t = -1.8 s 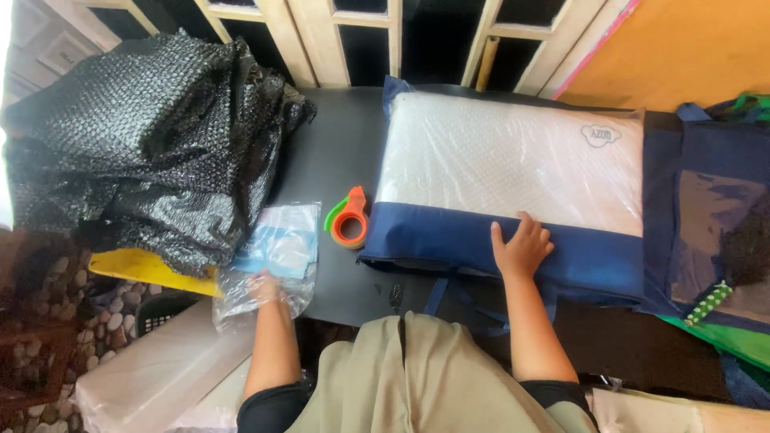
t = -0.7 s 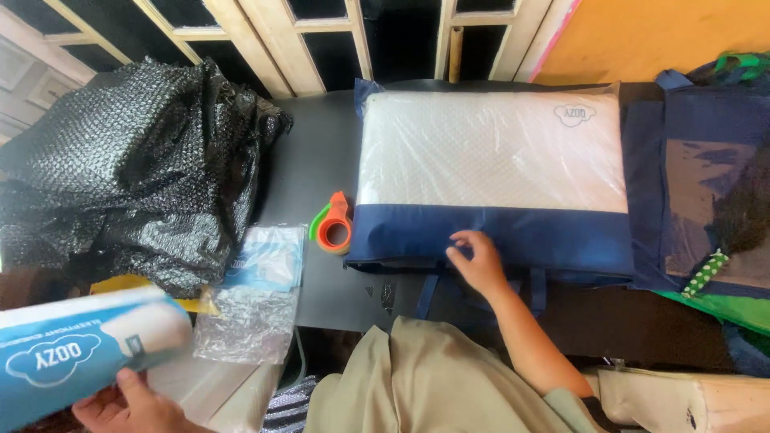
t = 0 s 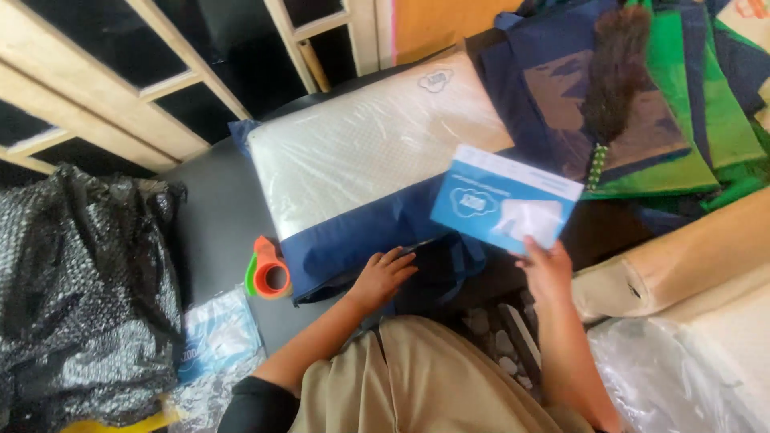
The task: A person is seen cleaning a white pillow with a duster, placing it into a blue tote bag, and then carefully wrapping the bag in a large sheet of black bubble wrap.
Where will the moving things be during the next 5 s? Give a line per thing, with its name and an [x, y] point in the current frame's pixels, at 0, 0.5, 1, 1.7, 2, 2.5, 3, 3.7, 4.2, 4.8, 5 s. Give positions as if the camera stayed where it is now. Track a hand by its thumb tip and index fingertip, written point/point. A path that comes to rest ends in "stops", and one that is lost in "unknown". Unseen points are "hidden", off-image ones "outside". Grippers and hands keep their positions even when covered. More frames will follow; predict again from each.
white pillow in blue tote bag: [379, 174] [392, 173] [401, 169] [400, 165] [401, 169] [401, 169] [396, 163] [393, 171] stops
blue and white product card: [505, 200] [495, 289] [412, 262] [379, 187] [380, 187] [387, 175] [375, 148] [374, 162] stops
left hand: [398, 286]/[414, 268] [344, 223]/[345, 217] [353, 271]/[358, 264] [380, 300]/[386, 301] [386, 308]/[387, 310] [376, 305]/[380, 309] [352, 295]/[366, 286] [297, 293]/[297, 290] [294, 294]/[296, 293] [278, 289]/[275, 284] [277, 288]/[273, 282]
right hand: [525, 237]/[535, 231] [531, 303]/[530, 297] [442, 242]/[452, 228] [433, 225]/[430, 225] [408, 177]/[411, 173] [392, 198]/[391, 171] [363, 204]/[369, 172] [309, 314]/[312, 297] [296, 302]/[308, 299] [354, 279]/[365, 289] [377, 266]/[395, 260]

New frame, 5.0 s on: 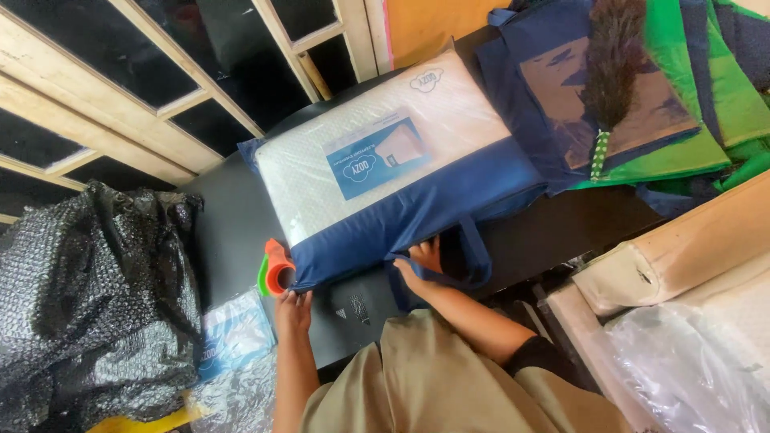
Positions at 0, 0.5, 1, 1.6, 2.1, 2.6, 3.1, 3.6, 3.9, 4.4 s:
feather duster with green handle: [610, 78] [610, 78] [616, 69] [441, 87] [356, 139] [332, 159] [337, 166] [400, 165] [401, 134] [422, 112]
left hand: [292, 289]/[289, 284] [280, 297]/[278, 294] [288, 315]/[281, 313] [317, 257]/[299, 252] [361, 263]/[324, 238] [362, 280]/[328, 243] [362, 264]/[327, 242] stops
right hand: [385, 263]/[403, 256] [531, 211]/[536, 213] [594, 156]/[631, 148] [505, 181]/[503, 174] [427, 180]/[424, 172] [403, 193]/[407, 172] [423, 175]/[419, 169] [496, 172]/[484, 165] [484, 192]/[482, 165] [490, 169]/[488, 155]

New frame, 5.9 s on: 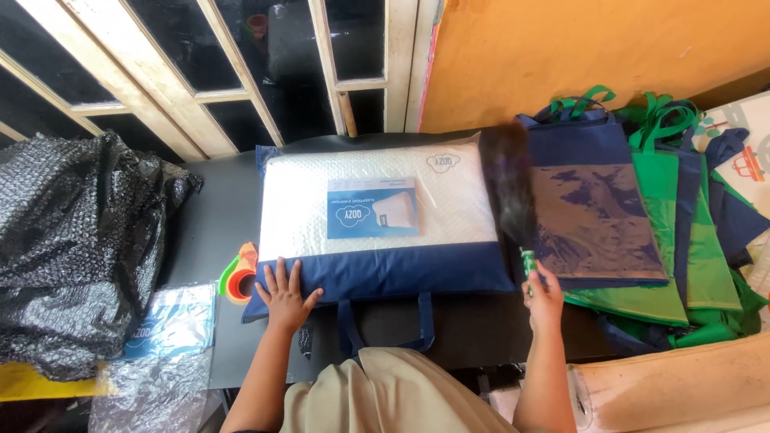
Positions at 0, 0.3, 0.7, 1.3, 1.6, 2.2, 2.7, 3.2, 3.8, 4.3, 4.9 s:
white pillow in blue tote bag: [379, 223] [379, 223] [379, 223] [379, 221] [379, 218] [370, 251] [376, 229] [362, 232] stops
feather duster with green handle: [515, 198] [416, 245] [602, 209] [607, 219] [607, 219] [607, 219] [607, 214] [511, 169] [368, 187] [357, 190] [330, 205]
orange and green tape dispenser: [238, 277] [238, 277] [241, 271] [212, 287] stops
left hand: [322, 290]/[297, 260] [321, 290]/[297, 260] [256, 280]/[257, 279] [265, 284]/[262, 303] [243, 255]/[230, 254] [202, 240]/[198, 236] [275, 274]/[250, 258] [288, 280]/[268, 260] [326, 300]/[310, 271] stops
right hand: [532, 271]/[536, 259] [507, 293]/[503, 279] [561, 269]/[590, 262] [496, 271]/[499, 285] [523, 241]/[525, 252] [519, 215]/[526, 207] [562, 274]/[591, 280] [513, 252]/[509, 249] [408, 245]/[408, 226] [399, 239]/[396, 226] [406, 258]/[401, 246]

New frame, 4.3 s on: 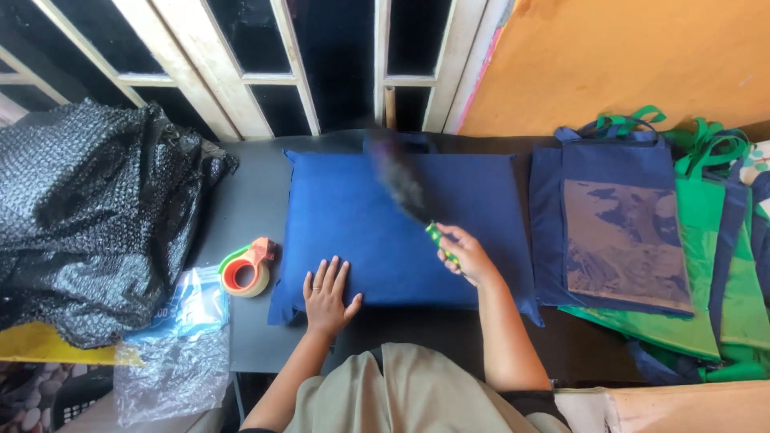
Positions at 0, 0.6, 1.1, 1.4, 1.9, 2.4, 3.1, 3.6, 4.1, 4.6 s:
white pillow in blue tote bag: [404, 231] [404, 231] [404, 231] [404, 231] [404, 231] [404, 231] [404, 231] [404, 231] [401, 229] [507, 239]
feather duster with green handle: [404, 186] [376, 199] [426, 196] [440, 194] [435, 199] [458, 248] [557, 223] [519, 216] [696, 243] [696, 243]
left hand: [361, 294]/[348, 264] [359, 294]/[347, 264] [358, 294]/[346, 265] [357, 294]/[345, 266] [355, 294]/[343, 265] [355, 293]/[343, 265] [354, 293]/[343, 265] [353, 290]/[340, 266] [298, 273]/[272, 266] [384, 295]/[365, 282]
right hand: [442, 240]/[439, 226] [447, 260]/[442, 247] [477, 272]/[476, 253] [489, 259]/[489, 245] [501, 259]/[498, 247] [546, 300]/[539, 288] [566, 280]/[570, 268] [567, 295]/[566, 282] [555, 280]/[561, 270] [639, 282]/[657, 288]

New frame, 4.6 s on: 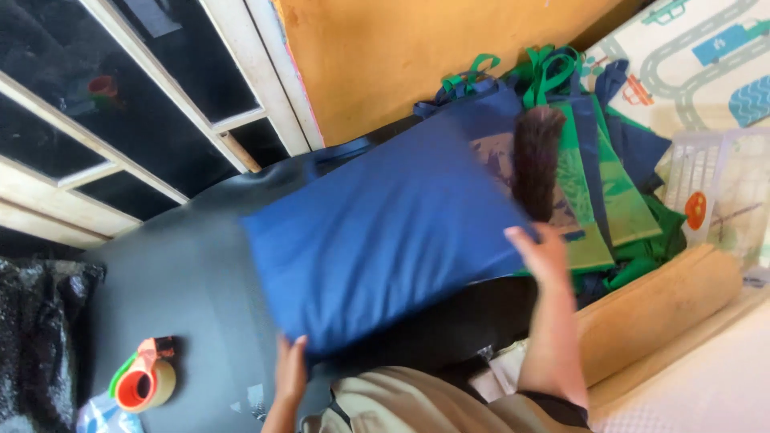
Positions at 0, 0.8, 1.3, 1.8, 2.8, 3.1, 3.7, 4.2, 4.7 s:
white pillow in blue tote bag: [391, 235] [509, 197] [504, 204] stops
black bubble wrap sheet: hidden outside outside outside [283, 276] [281, 275] [261, 297] [255, 325] [263, 316]
left hand: [300, 338]/[284, 331] [353, 318]/[351, 306] [35, 417]/[12, 414] outside [284, 383]/[290, 373] [284, 372]/[267, 367] [199, 359]/[191, 343] [202, 374]/[200, 360] [186, 375]/[216, 353]
right hand: [508, 229]/[533, 224] [466, 226]/[480, 199] unknown

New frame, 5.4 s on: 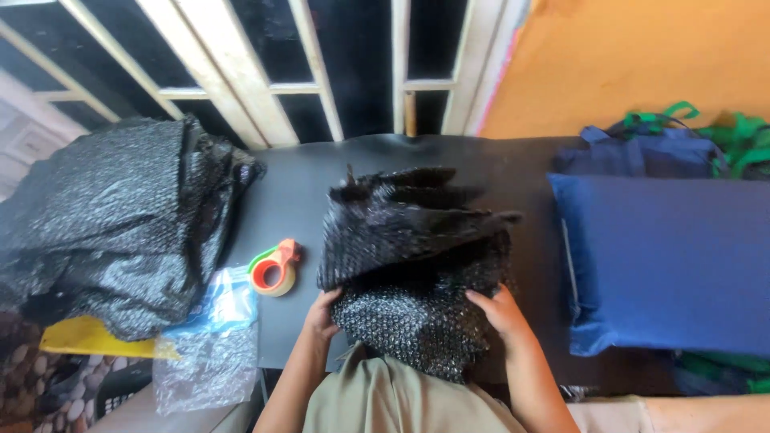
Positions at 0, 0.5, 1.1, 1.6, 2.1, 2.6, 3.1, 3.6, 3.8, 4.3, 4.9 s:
black bubble wrap sheet: [415, 271] [380, 233] [401, 231] [445, 212] [363, 116] [85, 119] [89, 187] stops
black bubble wrap sheet: [114, 192] [114, 192] [102, 185] [236, 254] [240, 272] [235, 279] [240, 275] [239, 262] [242, 282] [314, 255] [397, 263]
left hand: [345, 286]/[348, 276] [311, 305]/[315, 282] [125, 195]/[123, 198] [259, 321]/[229, 342] [264, 337]/[250, 339] [268, 336]/[256, 338] [263, 335]/[253, 335] [252, 336]/[244, 342] [266, 345]/[262, 335] [325, 317]/[323, 301] [304, 315]/[319, 289]
right hand: [467, 292]/[470, 278] [440, 260]/[463, 235] [418, 293]/[396, 274] [445, 267]/[446, 248] [390, 201]/[378, 173] [130, 187]/[100, 143] [239, 216]/[250, 191] [288, 304]/[287, 297] [311, 367]/[300, 369] [399, 335]/[396, 327] [522, 247]/[543, 254]

